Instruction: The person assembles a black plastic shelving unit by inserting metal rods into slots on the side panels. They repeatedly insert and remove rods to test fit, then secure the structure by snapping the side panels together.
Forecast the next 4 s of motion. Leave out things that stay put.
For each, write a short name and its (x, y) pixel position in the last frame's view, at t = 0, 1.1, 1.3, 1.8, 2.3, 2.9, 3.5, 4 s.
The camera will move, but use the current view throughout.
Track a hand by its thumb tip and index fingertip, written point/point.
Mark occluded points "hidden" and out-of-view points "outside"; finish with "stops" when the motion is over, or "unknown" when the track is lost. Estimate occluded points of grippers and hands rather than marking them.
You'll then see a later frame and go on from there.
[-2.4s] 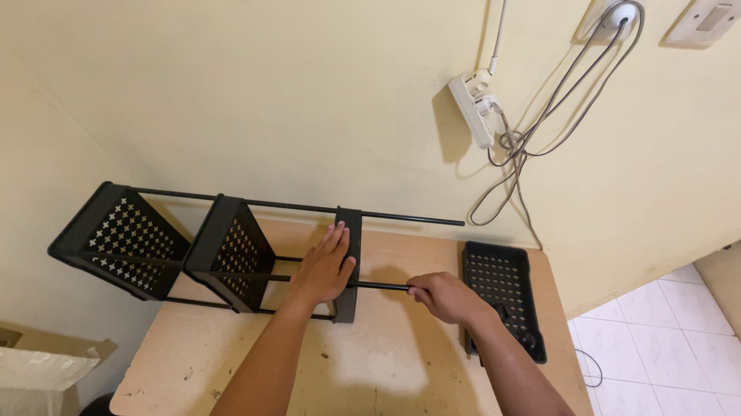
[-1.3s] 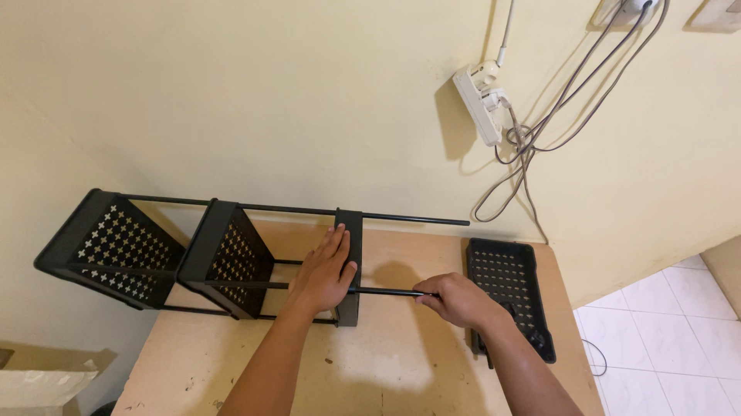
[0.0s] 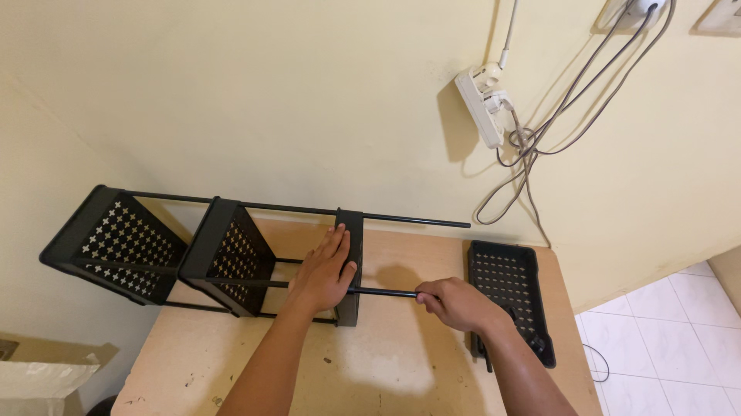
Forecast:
right hand: (420, 296)/(426, 302) (424, 297)/(423, 296) (424, 296)/(422, 291) (424, 300)/(422, 293) (425, 297)/(422, 291) (426, 299)/(426, 297) (424, 302)/(427, 296) (430, 303)/(426, 284)

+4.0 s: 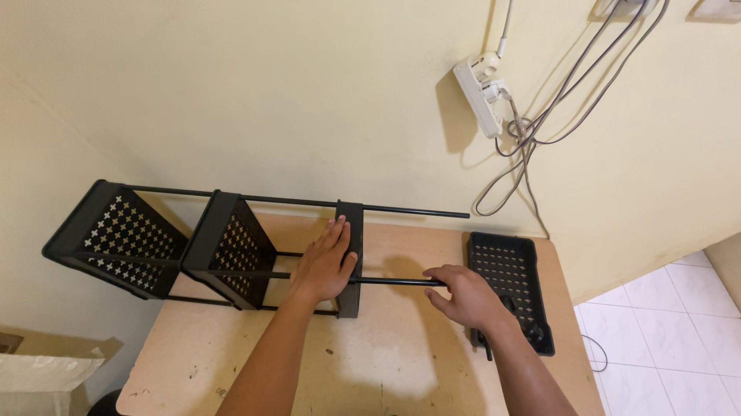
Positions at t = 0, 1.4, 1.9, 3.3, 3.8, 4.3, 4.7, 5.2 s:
black plastic three-tier shelving unit: (228, 250) (234, 248) (236, 251) (221, 249) (222, 284) (220, 297) stops
black metal rod: (409, 282) (492, 285) (490, 313) (483, 318) (483, 318) (483, 318) hidden hidden
black metal rod: (416, 211) (416, 211) (416, 211) (416, 211) (416, 211) (416, 211) (411, 226) (413, 229)
left hand: (353, 254)/(346, 223) (350, 257)/(342, 226) (347, 258)/(340, 227) (298, 277)/(282, 290) (318, 309)/(297, 324) (324, 276)/(318, 268) (366, 260)/(347, 224) (364, 262)/(348, 224)
right hand: (430, 293)/(426, 275) (509, 318)/(506, 305) (491, 334)/(497, 328) (393, 300)/(390, 284) (368, 291)/(369, 282) (369, 293)/(370, 282) (400, 244)/(401, 231) (408, 239)/(396, 227)

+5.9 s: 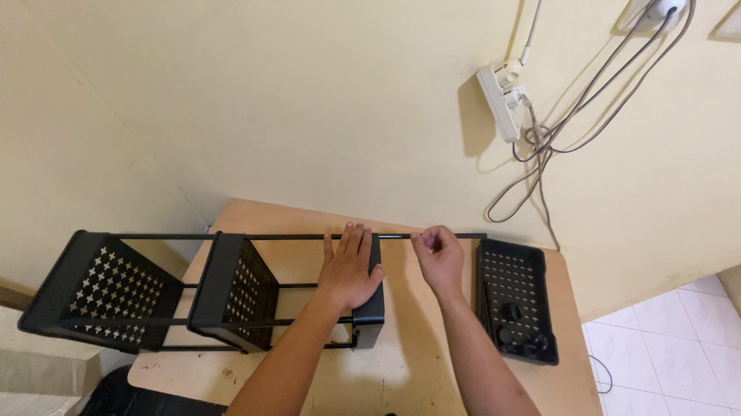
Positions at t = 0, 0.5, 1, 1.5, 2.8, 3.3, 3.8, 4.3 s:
right hand: (414, 234)/(423, 240) (439, 230)/(434, 235) (440, 235)/(437, 235) (432, 233)/(432, 240) (420, 234)/(418, 237) (418, 234)/(416, 237) stops

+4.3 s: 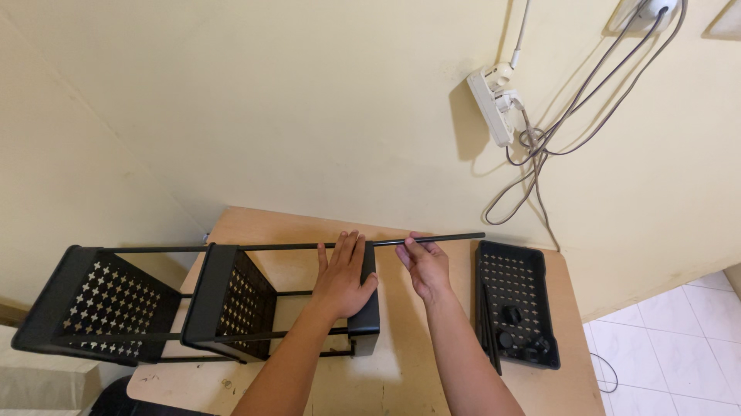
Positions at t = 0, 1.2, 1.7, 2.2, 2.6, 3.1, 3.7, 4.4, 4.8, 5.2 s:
black metal rod: (428, 239) (430, 239) (429, 241) (429, 238) (429, 237) (430, 235) (455, 255) (501, 323) (492, 328) (495, 333)
right hand: (410, 239)/(411, 236) (413, 239)/(415, 240) (413, 240)/(416, 236) (412, 238)/(417, 237) (414, 236)/(419, 234) (416, 238)/(419, 234) (445, 262)/(451, 255) (501, 329)/(505, 324) (492, 334)/(494, 329) (448, 317)/(454, 308)

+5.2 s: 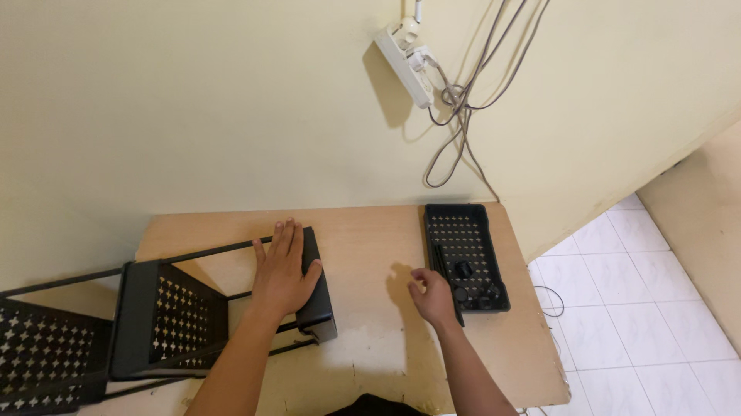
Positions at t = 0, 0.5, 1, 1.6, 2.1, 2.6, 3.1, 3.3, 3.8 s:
black plastic three-tier shelving unit: (169, 321) (170, 320) (172, 321) (201, 308) (214, 301) (223, 304) (221, 296) (220, 300) (220, 293)
left hand: (318, 262)/(296, 223) (191, 312)/(176, 299) (128, 384)/(137, 358) (168, 336)/(168, 309) (205, 325)/(202, 316) (220, 326)/(219, 314) (220, 317)/(225, 313) (213, 312)/(217, 301) (216, 291)/(217, 281)
right hand: (410, 283)/(414, 273) (342, 326)/(339, 268) (311, 334)/(332, 267) (333, 300)/(367, 242) (340, 284)/(375, 243) (341, 277)/(376, 235) (345, 304)/(369, 258) (342, 301)/(364, 259) (332, 287)/(358, 255)

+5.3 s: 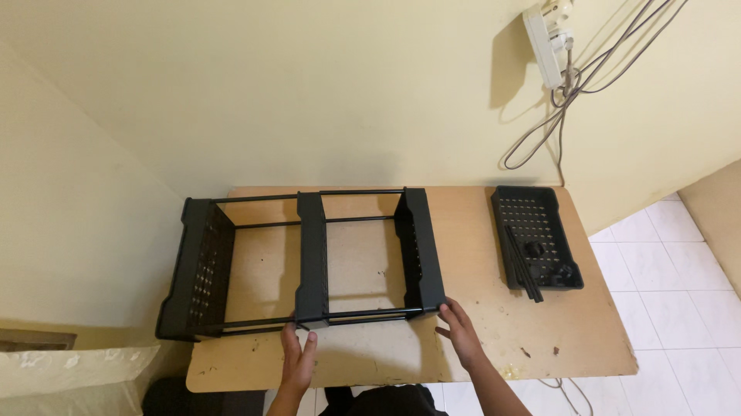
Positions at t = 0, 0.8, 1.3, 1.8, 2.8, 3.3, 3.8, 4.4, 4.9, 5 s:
black plastic three-tier shelving unit: (310, 261) (307, 265) (305, 272) (303, 278) (301, 240) (302, 245) (302, 243) (298, 242) stops
left hand: (314, 330)/(294, 315) (291, 312)/(287, 292) (271, 299)/(272, 270) (259, 278)/(269, 253) (289, 215)/(275, 208) (302, 218)/(276, 206) (402, 268)/(385, 259) (417, 266)/(406, 260) stops
right hand: (444, 304)/(442, 296) (451, 297)/(445, 284) (459, 292)/(454, 271) (459, 274)/(455, 254) (438, 232)/(447, 210) (436, 225)/(440, 203) (434, 223)/(436, 200) (421, 206)/(436, 174) stops

